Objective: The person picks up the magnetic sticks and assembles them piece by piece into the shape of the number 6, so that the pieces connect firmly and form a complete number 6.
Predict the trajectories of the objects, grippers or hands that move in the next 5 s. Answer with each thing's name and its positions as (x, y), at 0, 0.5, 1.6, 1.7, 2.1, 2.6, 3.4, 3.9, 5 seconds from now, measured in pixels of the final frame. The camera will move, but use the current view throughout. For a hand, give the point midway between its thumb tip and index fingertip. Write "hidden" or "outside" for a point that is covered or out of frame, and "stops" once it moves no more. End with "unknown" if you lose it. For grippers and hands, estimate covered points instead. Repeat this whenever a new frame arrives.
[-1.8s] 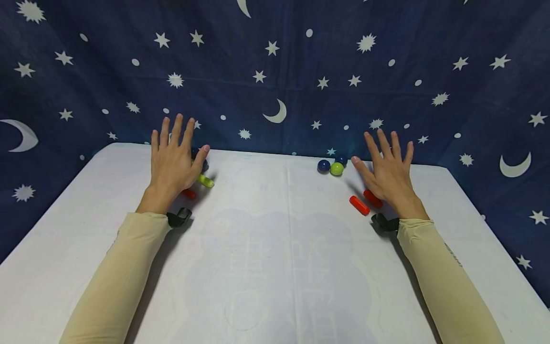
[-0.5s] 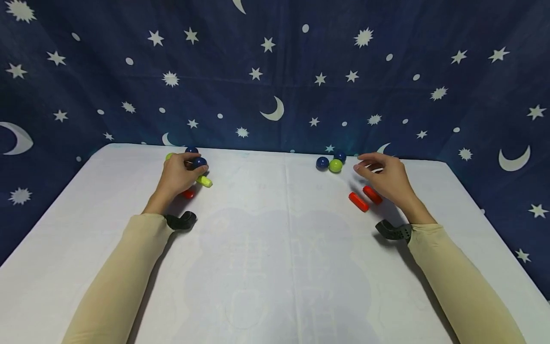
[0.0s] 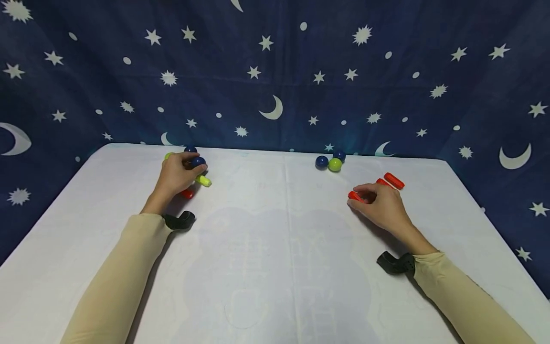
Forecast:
blue magnetic ball: (198, 163) (202, 159) (270, 160) stops
red magnetic stick: (358, 198) (358, 198) (358, 198) (359, 198) (359, 198) (346, 175) (289, 159) stops
blue magnetic ball: (321, 162) (321, 162) (321, 162) (321, 162) (321, 162) (321, 162) (321, 162) (321, 162) (309, 153)
left hand: (200, 160) (204, 155) (274, 156) stops
right hand: (356, 196) (356, 197) (357, 197) (356, 197) (356, 197) (342, 175) (286, 159) (284, 158) (309, 152)

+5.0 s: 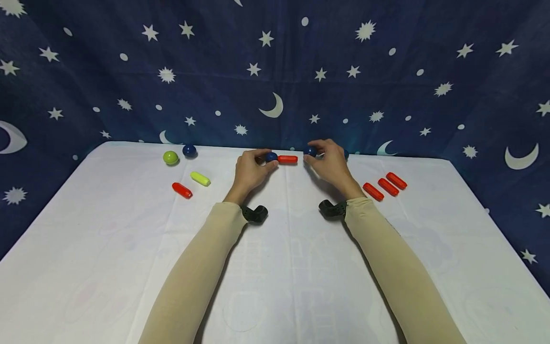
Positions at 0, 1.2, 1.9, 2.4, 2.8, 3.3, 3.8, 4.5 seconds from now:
lime green magnetic stick: (200, 179) (200, 179) (200, 179) (200, 176) (213, 172) (256, 169) (270, 167) (270, 168)
left hand: (275, 156) (271, 151) (208, 166) (206, 175) (218, 173) (261, 170) (275, 167) (275, 165)
right hand: (310, 151) (302, 158) stops

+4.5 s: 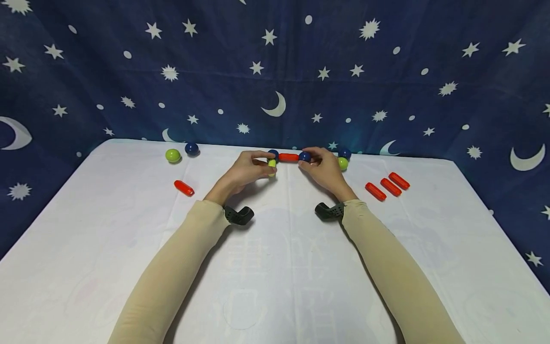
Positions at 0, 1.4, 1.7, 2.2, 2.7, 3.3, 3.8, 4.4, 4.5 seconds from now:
blue magnetic ball: (192, 149) (192, 149) (193, 149) (200, 149) (252, 166) (268, 180) stops
left hand: (277, 164) (196, 137) (196, 144) (203, 146) (258, 166) (275, 183) (279, 181) stops

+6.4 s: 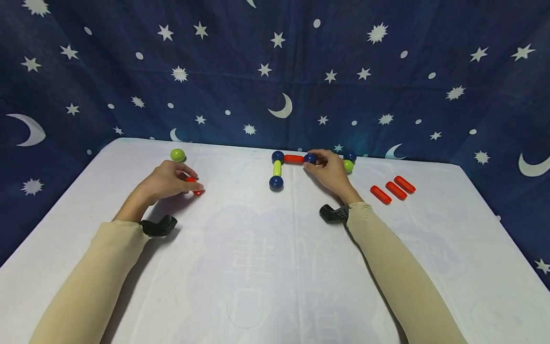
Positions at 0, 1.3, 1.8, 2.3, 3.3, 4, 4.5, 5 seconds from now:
red magnetic stick: (194, 185) (272, 197) stops
lime green magnetic ball: (178, 156) (178, 156) (178, 156) (178, 156) (178, 156) (179, 155) (203, 153) (257, 188)
left hand: (201, 184) (278, 195) (283, 194) (282, 193) (244, 160) (181, 151) (207, 151) (262, 191)

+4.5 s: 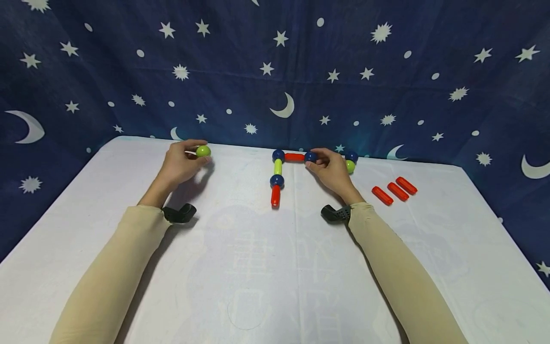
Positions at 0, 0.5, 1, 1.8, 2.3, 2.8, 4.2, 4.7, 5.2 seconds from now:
lime green magnetic ball: (204, 152) (259, 188) (272, 210) (278, 213) stops
red magnetic stick: (382, 196) (382, 196) (382, 196) (382, 196) (382, 196) (382, 196) hidden (377, 187) (311, 180)
left hand: (208, 150) (264, 191) (278, 215) (284, 216) (281, 175) stops
right hand: (311, 157) (311, 157) (311, 157) (311, 157) (310, 157) (311, 157) (379, 180) (377, 187) (310, 181)

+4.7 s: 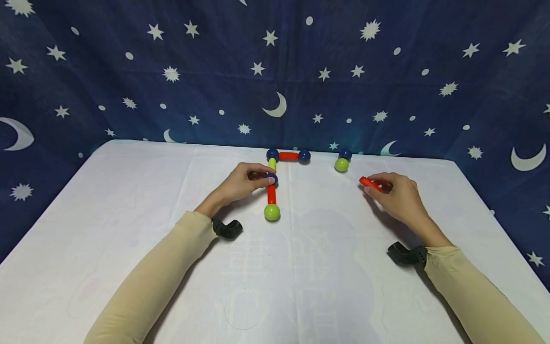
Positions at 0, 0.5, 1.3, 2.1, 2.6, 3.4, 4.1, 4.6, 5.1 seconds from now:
red magnetic stick: (370, 184) (305, 178) (287, 182) stops
red magnetic stick: (391, 187) (391, 187) (391, 187) (391, 187) (391, 187) (391, 186) (300, 205) (291, 213) (293, 214)
right hand: (370, 184) (304, 180) (289, 181) (287, 180) (306, 176) (394, 187) (301, 209) (291, 214) (329, 164)

